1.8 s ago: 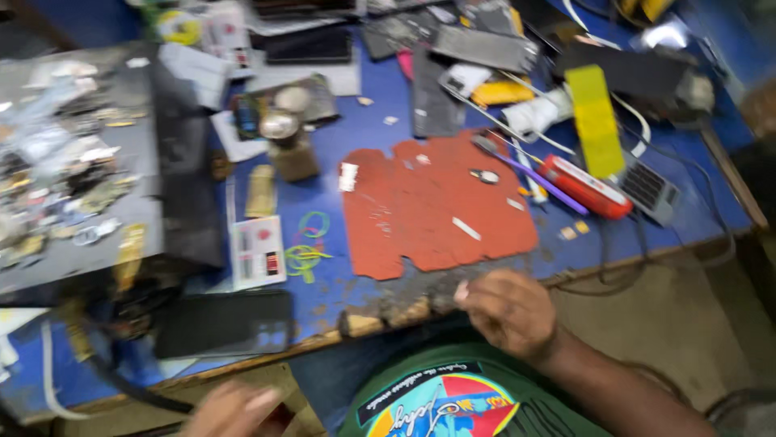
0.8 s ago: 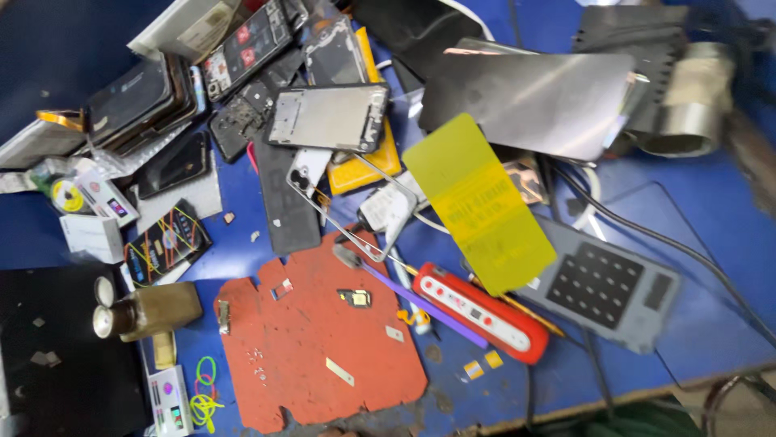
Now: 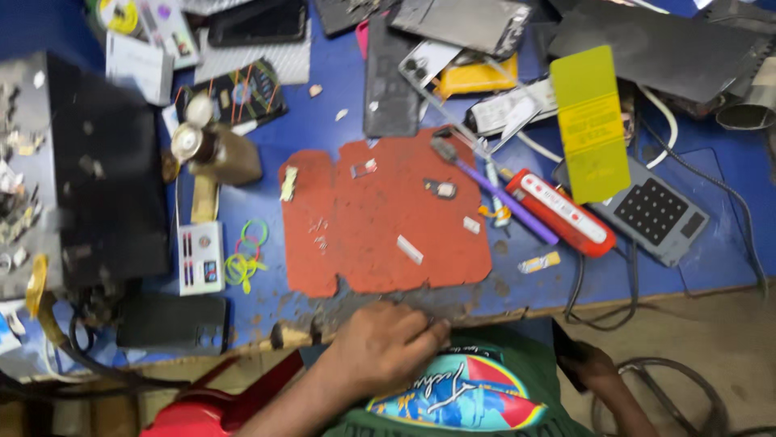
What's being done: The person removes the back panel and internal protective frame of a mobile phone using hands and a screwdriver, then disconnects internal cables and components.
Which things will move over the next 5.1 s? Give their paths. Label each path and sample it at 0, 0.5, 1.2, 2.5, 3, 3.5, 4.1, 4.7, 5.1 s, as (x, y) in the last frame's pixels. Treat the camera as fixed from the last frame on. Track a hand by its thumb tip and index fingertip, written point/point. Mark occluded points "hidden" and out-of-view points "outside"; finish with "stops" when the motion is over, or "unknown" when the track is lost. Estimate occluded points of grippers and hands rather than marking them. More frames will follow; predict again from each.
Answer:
black smartphone: hidden (349, 331) (264, 364) outside outside outside (335, 436) (315, 400) (327, 430)
phone back panel, black outside and grey inside: hidden (349, 331) (264, 364) outside outside outside (335, 436) (315, 400) (327, 430)
small flat metal blade: (410, 249) hidden hidden hidden hidden outside (317, 416) (300, 378) (322, 408)
left hand: (435, 348)/(439, 333) outside/(281, 305) (185, 322)/(257, 271) (350, 408)/(426, 396) outside outside (324, 386)/(336, 378) (314, 354)/(327, 356) (330, 379)/(339, 376)
right hand: (559, 355)/(560, 343) (434, 368)/(424, 322) (384, 292)/(392, 283) outside outside outside outside outside unknown

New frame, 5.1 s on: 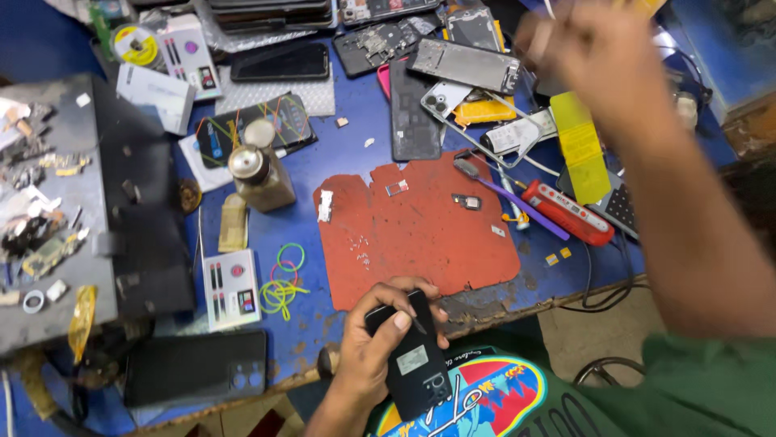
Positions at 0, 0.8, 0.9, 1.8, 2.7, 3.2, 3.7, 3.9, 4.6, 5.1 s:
black smartphone: (411, 356) (422, 404) (423, 402) (433, 407) (447, 408) (450, 412) (443, 409) (437, 400) stops
phone back panel, black outside and grey inside: (411, 356) (422, 404) (423, 402) (433, 407) (447, 408) (450, 412) (443, 409) (437, 400) stops
small flat metal blade: (418, 325) (408, 344) (410, 344) (422, 347) hidden hidden hidden (446, 255) (435, 254) (435, 254)
left hand: (406, 313)/(410, 312) (374, 328)/(432, 317) (379, 329)/(435, 318) (401, 338)/(451, 319) (419, 345)/(456, 319) (422, 350)/(460, 324) (420, 357)/(447, 319) (405, 340)/(437, 311) (413, 338)/(437, 313) (416, 338)/(436, 309)

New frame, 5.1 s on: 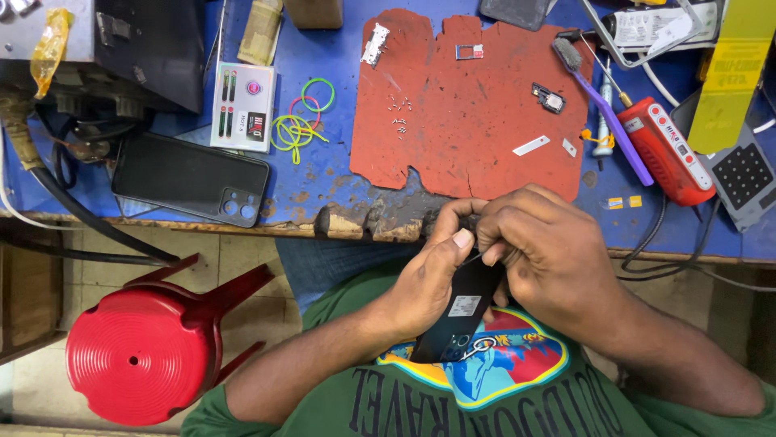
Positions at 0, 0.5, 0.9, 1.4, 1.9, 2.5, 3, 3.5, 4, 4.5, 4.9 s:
black smartphone: (462, 301) (459, 300) (456, 296) (454, 294) (455, 297) (461, 295) (462, 295) (460, 301) (464, 184) (498, 141) (501, 136)
phone back panel, black outside and grey inside: (462, 305) (460, 306) (458, 305) (458, 305) (462, 307) (468, 314) (481, 329) (486, 348) (504, 210) (491, 169) (484, 167)
left hand: (464, 232)/(492, 213) (462, 232)/(494, 215) (460, 230)/(491, 213) (455, 228)/(487, 214) (456, 232)/(489, 212) (456, 230)/(500, 230) (459, 227)/(505, 234) (458, 228)/(503, 235) (410, 141)/(493, 131) (417, 124)/(482, 115) (407, 119)/(474, 113)
right hand: (516, 245)/(490, 238) (519, 248)/(495, 241) (525, 256)/(501, 245) (537, 267)/(508, 255) (528, 288)/(513, 270) (542, 292)/(528, 284) (566, 322)/(559, 317) (557, 364)/(552, 348) (579, 168)/(588, 157) (503, 177)/(514, 153) (492, 194)/(503, 172)

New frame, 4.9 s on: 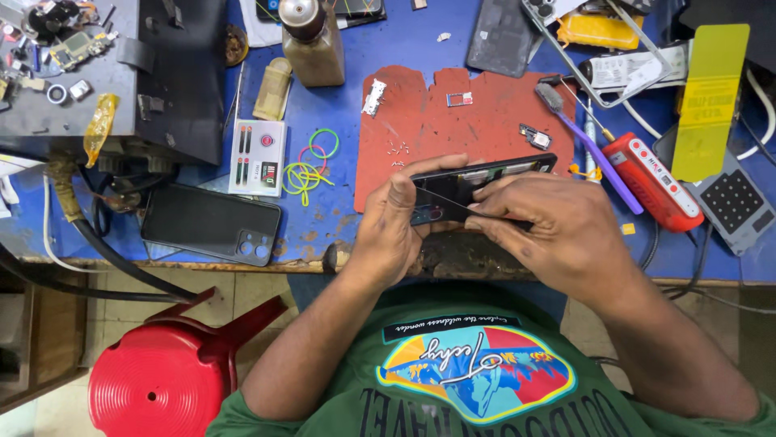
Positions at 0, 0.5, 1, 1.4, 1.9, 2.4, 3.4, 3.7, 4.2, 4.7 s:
black smartphone: (479, 182) (470, 179) (467, 177) (467, 177) (467, 178) (467, 177) (474, 177) (472, 174) (462, 172) (457, 168)
phone back panel, black outside and grey inside: (467, 209) (452, 197) (443, 223) (450, 237) (455, 218) (462, 232) (447, 222) (448, 225) (467, 236) (519, 284)
left hand: (397, 173)/(456, 163) (404, 171)/(457, 164) (391, 157)/(452, 156) (385, 154)/(447, 156) (387, 158)/(448, 148) (403, 169)/(447, 153) (411, 184)/(456, 164) (408, 177)/(455, 159) (393, 168)/(435, 148) (372, 161)/(425, 140)
right hand: (476, 232)/(484, 213) (480, 214)/(485, 189) (482, 235)/(489, 227) (478, 259)/(488, 254) (486, 228)/(489, 219) (494, 259)/(491, 248) (463, 239)/(459, 212) (478, 253)/(463, 228) (472, 268)/(464, 253) (535, 310)/(528, 293)

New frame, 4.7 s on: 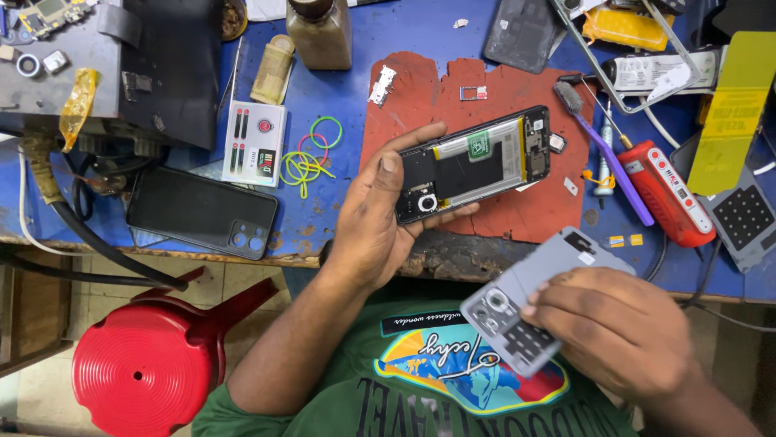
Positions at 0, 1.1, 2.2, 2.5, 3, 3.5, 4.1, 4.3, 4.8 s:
black smartphone: (473, 165) (481, 195) (468, 225) (467, 220) (470, 216) (470, 213) (482, 217) (482, 217) (474, 218)
phone back panel, black outside and grey inside: (543, 297) hidden (697, 157) stops
red electric screwdriver: (666, 193) (666, 193) (666, 193) (660, 183) (725, 255) (687, 259) (721, 279) (660, 294) (589, 283)
white glue tube with black cap: (663, 73) (663, 73) (663, 73) (663, 73) (647, 90) (620, 88) (632, 74) (631, 93) (631, 93)
left hand: (384, 152)/(439, 132) (408, 170)/(455, 157) (427, 267)/(420, 179) (425, 263)/(417, 175) (437, 266)/(426, 178) (450, 269)/(436, 178) (580, 140)/(605, 119) (520, 153)/(547, 112) (446, 271)/(438, 196)
right hand: (544, 318)/(539, 300) (702, 327)/(700, 305) (660, 194)/(677, 156) (647, 209)/(674, 153) (718, 269)/(745, 241) (672, 270)/(698, 223) (696, 292)/(728, 251) (641, 310)/(676, 267) (571, 299)/(604, 262)

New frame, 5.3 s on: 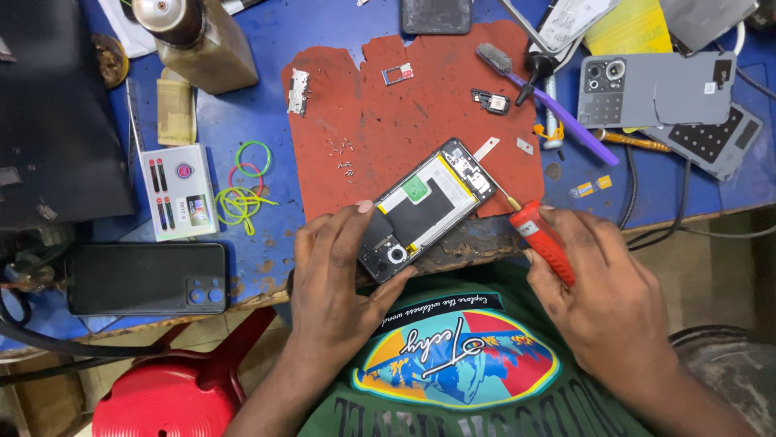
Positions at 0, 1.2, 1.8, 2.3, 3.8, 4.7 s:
black smartphone: (423, 209) (407, 208) (404, 209) (404, 212) (443, 177) (438, 178)
red electric screwdriver: (543, 243) (527, 146) (476, 158) (459, 165) (513, 291) (534, 291)
left hand: (407, 272)/(361, 204) (384, 270)/(333, 194) (388, 274)/(329, 192) (390, 276)/(323, 194) (434, 267)/(378, 208) (427, 262)/(365, 208)
right hand: (532, 256)/(553, 213) (546, 164)/(517, 141) (511, 168)/(472, 152) (490, 181)/(454, 159) (505, 312)/(508, 265) (529, 310)/(529, 268)

